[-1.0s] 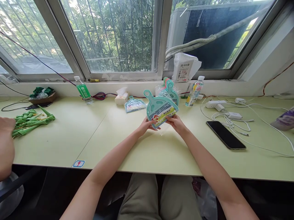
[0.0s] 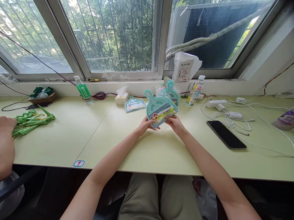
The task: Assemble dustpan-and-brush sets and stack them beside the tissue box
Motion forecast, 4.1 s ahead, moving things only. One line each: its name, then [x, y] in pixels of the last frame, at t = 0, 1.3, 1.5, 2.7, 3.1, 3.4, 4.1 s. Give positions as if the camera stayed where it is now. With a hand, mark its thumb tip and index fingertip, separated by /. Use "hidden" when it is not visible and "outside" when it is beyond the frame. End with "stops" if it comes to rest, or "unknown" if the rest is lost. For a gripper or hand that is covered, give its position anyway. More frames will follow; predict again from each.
packaged teal dustpan-and-brush set: [160, 109] [160, 110] [160, 109] [160, 109] [155, 107] [151, 106] [158, 112]
left hand: [157, 121]/[157, 116] [156, 120]/[156, 116] [157, 120]/[156, 116] [156, 121]/[155, 115] [151, 118]/[151, 112] [148, 116]/[149, 113] [155, 123]/[155, 120]
right hand: [165, 116]/[165, 114] [164, 116]/[165, 114] [164, 116]/[164, 115] [164, 116]/[164, 114] [168, 113]/[165, 115] [175, 111]/[172, 106] [169, 113]/[169, 113]

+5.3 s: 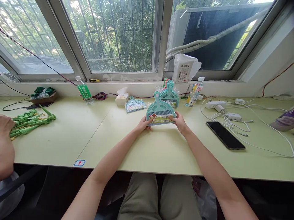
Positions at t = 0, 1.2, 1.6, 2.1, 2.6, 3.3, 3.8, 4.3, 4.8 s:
packaged teal dustpan-and-brush set: [160, 111] [171, 108] [171, 103] [168, 99] stops
teal dustpan: [135, 105] [135, 105] [135, 105] [135, 105] [135, 105] [134, 104] [133, 106] [134, 107] [142, 114]
small teal brush with blue bristles: [135, 105] [135, 105] [135, 105] [135, 105] [135, 105] [134, 104] [133, 106] [135, 107] [143, 114]
yellow printed label card: [136, 108] [136, 108] [136, 108] [136, 108] [136, 108] [134, 107] [134, 108] [137, 110] [147, 117]
clear plastic bag: [135, 106] [135, 106] [135, 106] [135, 106] [135, 106] [134, 105] [133, 106] [135, 108] [143, 115]
left hand: [155, 118]/[153, 119] [146, 115]/[144, 112] [144, 117]/[144, 114] [143, 117]/[145, 116] [135, 116]/[137, 112] [134, 116]/[134, 113] [134, 116]/[135, 116] [135, 116]/[135, 112] [143, 122]/[142, 125]
right hand: [168, 116]/[171, 113] [177, 115]/[179, 113] [178, 110]/[179, 110] [177, 105]/[180, 104] [176, 105]/[180, 104] [175, 108]/[180, 105] [174, 115]/[178, 109] [172, 117]/[170, 112] [162, 121]/[158, 113]

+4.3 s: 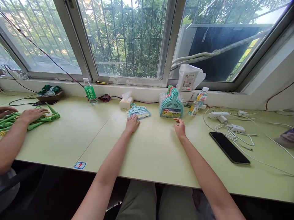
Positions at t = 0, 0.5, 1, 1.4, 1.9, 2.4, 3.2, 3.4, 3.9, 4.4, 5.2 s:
teal dustpan: [138, 112] [146, 119] [151, 125] [150, 125] [150, 125] [150, 125] [151, 122] [151, 118] [153, 120] [154, 122] [157, 122]
small teal brush with blue bristles: [139, 112] [147, 119] [151, 125] [151, 125] [150, 125] [150, 125] [151, 122] [151, 119] [154, 119] [154, 122] [157, 121]
yellow printed label card: [142, 115] [151, 123] [153, 129] [154, 129] [154, 129] [154, 129] [155, 127] [154, 124] [158, 125] [159, 126] [163, 124]
clear plastic bag: [139, 112] [147, 120] [151, 126] [150, 126] [150, 126] [151, 127] [152, 123] [151, 120] [154, 121] [154, 123] [156, 122]
left hand: [138, 121]/[138, 117] [146, 127]/[146, 130] [150, 123]/[146, 121] [141, 118]/[136, 116] [140, 117]/[133, 114] [139, 116]/[140, 117] [145, 119]/[142, 117] [143, 116]/[140, 114] [142, 116]/[143, 115] [145, 120]/[143, 119] [145, 121]/[144, 119]
right hand: [176, 125]/[174, 120] [166, 128]/[162, 119] [158, 130]/[156, 131] [159, 130]/[162, 132] [161, 128]/[163, 131] [162, 128]/[164, 132] [162, 126]/[162, 129] [162, 124]/[161, 125] [161, 122]/[164, 122] [162, 123]/[165, 119] [166, 121]/[169, 117]

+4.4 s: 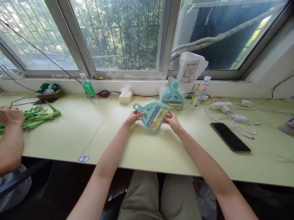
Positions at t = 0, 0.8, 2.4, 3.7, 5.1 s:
teal dustpan: [153, 116] [157, 115] [164, 126] hidden [159, 129]
small teal brush with blue bristles: [153, 116] [157, 114] [163, 126] [173, 114] [183, 129]
yellow printed label card: [158, 119] [162, 117] hidden [224, 126] [224, 126]
clear plastic bag: [153, 116] [155, 115] [132, 113] stops
left hand: [144, 113]/[143, 112] [144, 115]/[143, 112] [158, 116]/[158, 122] unknown

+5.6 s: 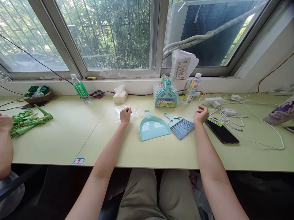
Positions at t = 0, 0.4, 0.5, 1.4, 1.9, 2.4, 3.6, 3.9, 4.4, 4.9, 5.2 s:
teal dustpan: [153, 127] [153, 127] [153, 127] [153, 127] [157, 126] [164, 125] [164, 126] [164, 126] [164, 126] [163, 125] [159, 121]
small teal brush with blue bristles: [179, 125] [179, 125] [179, 125] [176, 128] [174, 121] [166, 127] [165, 127] [165, 127] [165, 126] [165, 126] [159, 122]
left hand: [130, 108]/[131, 114] [132, 109]/[133, 115] [133, 109]/[133, 115] [144, 115]/[140, 119] [147, 119]/[143, 123] [151, 120]/[152, 119] [148, 120]/[152, 121] [148, 121]/[152, 121] [148, 121]/[152, 122] [148, 121]/[152, 121] [153, 115]/[147, 105]
right hand: [198, 112]/[198, 106] [200, 114]/[200, 108] [200, 114]/[200, 108] [169, 122]/[171, 122] [169, 115]/[171, 115] [159, 121]/[161, 121] [156, 122]/[159, 121] [156, 122]/[159, 121] [157, 122]/[159, 121] [157, 121]/[158, 121] [156, 115]/[158, 115]

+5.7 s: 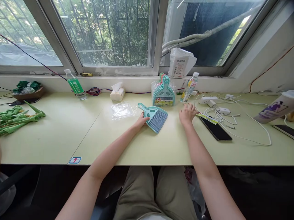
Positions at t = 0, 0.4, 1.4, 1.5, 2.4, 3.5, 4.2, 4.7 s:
teal dustpan: [155, 118] [156, 118] [153, 115] [153, 115] [153, 116] [150, 113] stops
small teal brush with blue bristles: [155, 118] [156, 118] [153, 115] [153, 115] [153, 116] [150, 113] stops
yellow printed label card: [207, 118] [208, 118] [196, 114] [194, 114] [160, 116] [155, 114] stops
right hand: [182, 110]/[184, 105] [194, 113]/[192, 113] [187, 113]/[189, 112] [186, 113]/[186, 111] [158, 113]/[156, 113] [158, 111]/[161, 110] [162, 109]/[164, 109] [162, 110]/[165, 107]

